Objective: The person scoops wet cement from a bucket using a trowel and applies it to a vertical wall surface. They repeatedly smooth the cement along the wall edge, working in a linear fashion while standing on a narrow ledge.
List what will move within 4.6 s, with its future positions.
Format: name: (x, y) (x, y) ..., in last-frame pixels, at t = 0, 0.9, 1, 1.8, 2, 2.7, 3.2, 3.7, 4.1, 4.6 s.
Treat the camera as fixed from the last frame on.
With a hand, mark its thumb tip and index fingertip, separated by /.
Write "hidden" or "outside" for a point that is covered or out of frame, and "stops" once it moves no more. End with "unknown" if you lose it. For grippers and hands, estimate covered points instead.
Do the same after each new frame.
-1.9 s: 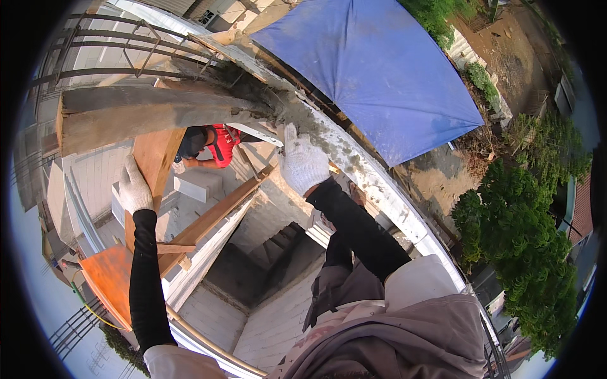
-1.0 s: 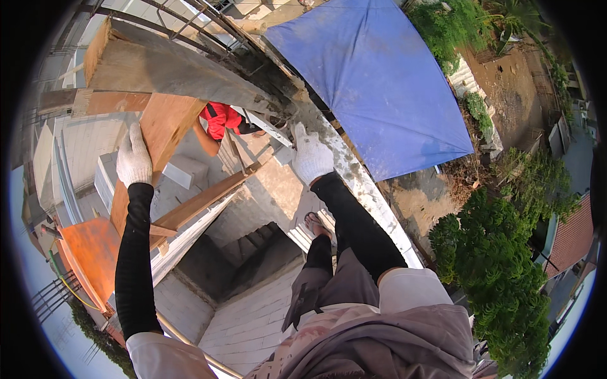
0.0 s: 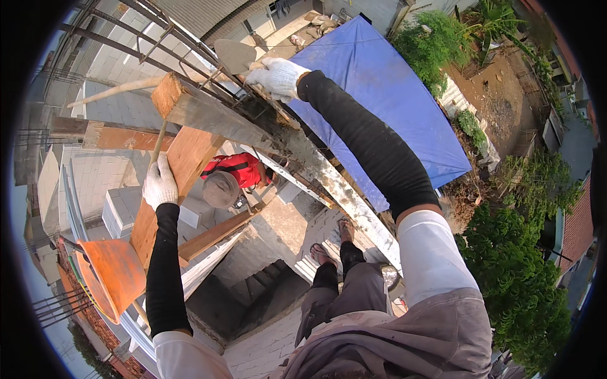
metal trowel with wooden handle: (239, 59) (324, 52) (319, 53) (303, 68) (313, 71) (312, 85) (299, 109) (302, 113) (311, 101) (310, 112)
left hand: (163, 157)/(162, 165) (160, 159)/(159, 166) (161, 159)/(160, 166) (161, 160)/(158, 165) (161, 159)/(158, 164) (148, 168)/(150, 170) (133, 176)/(131, 171) (128, 178)/(130, 175) (114, 199)/(116, 197) (109, 199)/(111, 197)
right hand: (254, 65)/(263, 56) (300, 61)/(307, 65) (298, 63)/(305, 68) (296, 97)/(305, 94) (310, 96)/(318, 99) (302, 112)/(311, 111) (303, 118)/(309, 114) (306, 121)/(313, 118) (306, 120)/(314, 118) (310, 127)/(318, 125)

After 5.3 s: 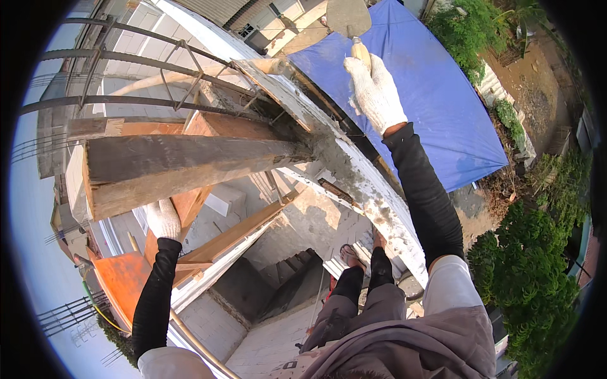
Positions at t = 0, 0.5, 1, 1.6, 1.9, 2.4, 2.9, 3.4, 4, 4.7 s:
metal trowel with wooden handle: (350, 21) (276, 16) (297, 13) (346, 35) (348, 24) (344, 27) (301, 46) (254, 73) (260, 76) (263, 71)
left hand: (160, 194)/(160, 191) (167, 176)/(167, 175) (167, 173)/(169, 176) (165, 170)/(168, 171) (161, 167)/(168, 168) (159, 172)/(168, 173) (169, 170)/(175, 175) (167, 176)/(171, 180) (161, 176)/(164, 180) (161, 178)/(165, 182)
right hand: (341, 68)/(345, 70) (266, 45)/(284, 40) (266, 45)/(287, 40) (305, 14)/(311, 19) (331, 6)/(332, 7) (315, 5)/(316, 9) (283, 57)/(305, 59) (285, 99)/(296, 96) (285, 104)/(295, 105) (254, 76)/(271, 76)

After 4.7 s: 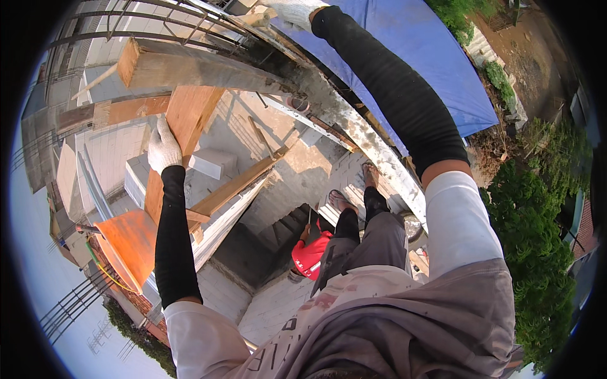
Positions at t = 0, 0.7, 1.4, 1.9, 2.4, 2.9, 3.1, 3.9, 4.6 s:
metal trowel with wooden handle: (256, 13) outside outside (353, 115) (317, 104) (326, 64) (319, 55) (462, 180) (365, 270)
left hand: (162, 118)/(163, 126) (163, 116)/(165, 124) (157, 120)/(157, 125) (160, 122)/(161, 127) (160, 120)/(160, 125) (156, 122)/(157, 127) (158, 121)/(159, 124) (153, 110)/(152, 118) (137, 99)/(126, 114)
right hand: (250, 16)/(263, 18) (247, 14)/(262, 16) (247, 13)/(265, 12) (347, 144)/(351, 148) (309, 144)/(325, 137) (339, 94)/(347, 87) (344, 90)/(347, 84) (418, 209)/(442, 200) (355, 277)/(351, 281)

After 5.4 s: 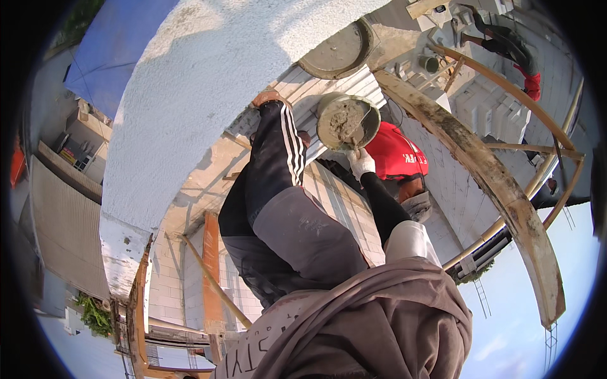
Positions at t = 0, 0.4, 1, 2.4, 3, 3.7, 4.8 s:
metal trowel with wooden handle: (352, 137) (340, 136) (356, 143) (116, 304) (111, 234) (377, 64) (343, 67)
left hand: (160, 357)/(170, 362) (151, 352)/(161, 358) (149, 352)/(158, 357) (165, 350)/(168, 361) (169, 350)/(170, 359) (159, 359)/(167, 363) (154, 357)/(165, 361)
right hand: (348, 150)/(354, 152) (335, 146)/(334, 150) (350, 162)/(345, 167) (123, 301)/(110, 294) (206, 291)/(177, 268) (373, 89)/(385, 87) (339, 87)/(340, 89)

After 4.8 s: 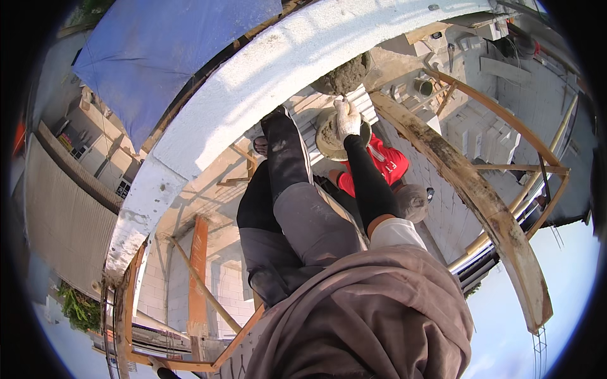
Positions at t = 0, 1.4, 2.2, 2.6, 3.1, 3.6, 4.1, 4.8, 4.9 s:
metal trowel with wooden handle: (341, 83) (110, 284) (121, 267) (126, 268) (120, 275) (105, 263) (104, 268) (123, 276) (124, 268)
left hand: (143, 348)/(154, 355) (151, 338)/(147, 349) (162, 340)/(158, 352) (163, 342)/(159, 352) unknown
right hand: (337, 100)/(338, 103) (121, 282)/(107, 274) (141, 277)/(134, 262) (149, 280)/(132, 263) (131, 273)/(119, 263) (123, 262)/(109, 251) (119, 267)/(108, 254) (139, 281)/(127, 268) (145, 278)/(129, 263)

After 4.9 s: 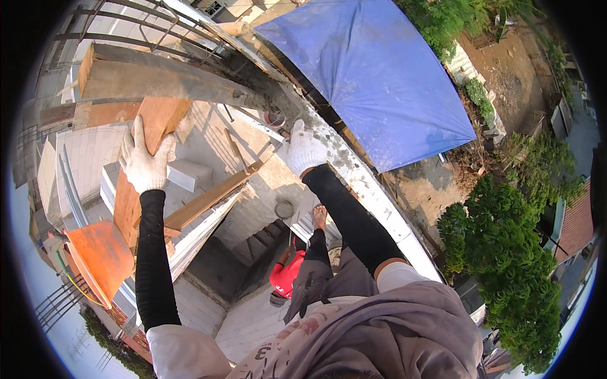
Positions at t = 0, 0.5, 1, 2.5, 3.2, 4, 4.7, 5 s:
metal trowel with wooden handle: (295, 112) (306, 127) (267, 127) (300, 113) (288, 97) (295, 109) (288, 100) (293, 109)
right hand: (283, 139)/(299, 121) (307, 152)/(317, 142) (248, 152)/(243, 154) (305, 137)/(305, 140) (290, 123)/(301, 111) (288, 136)/(306, 122) (283, 129)/(294, 119) (296, 137)/(307, 128)

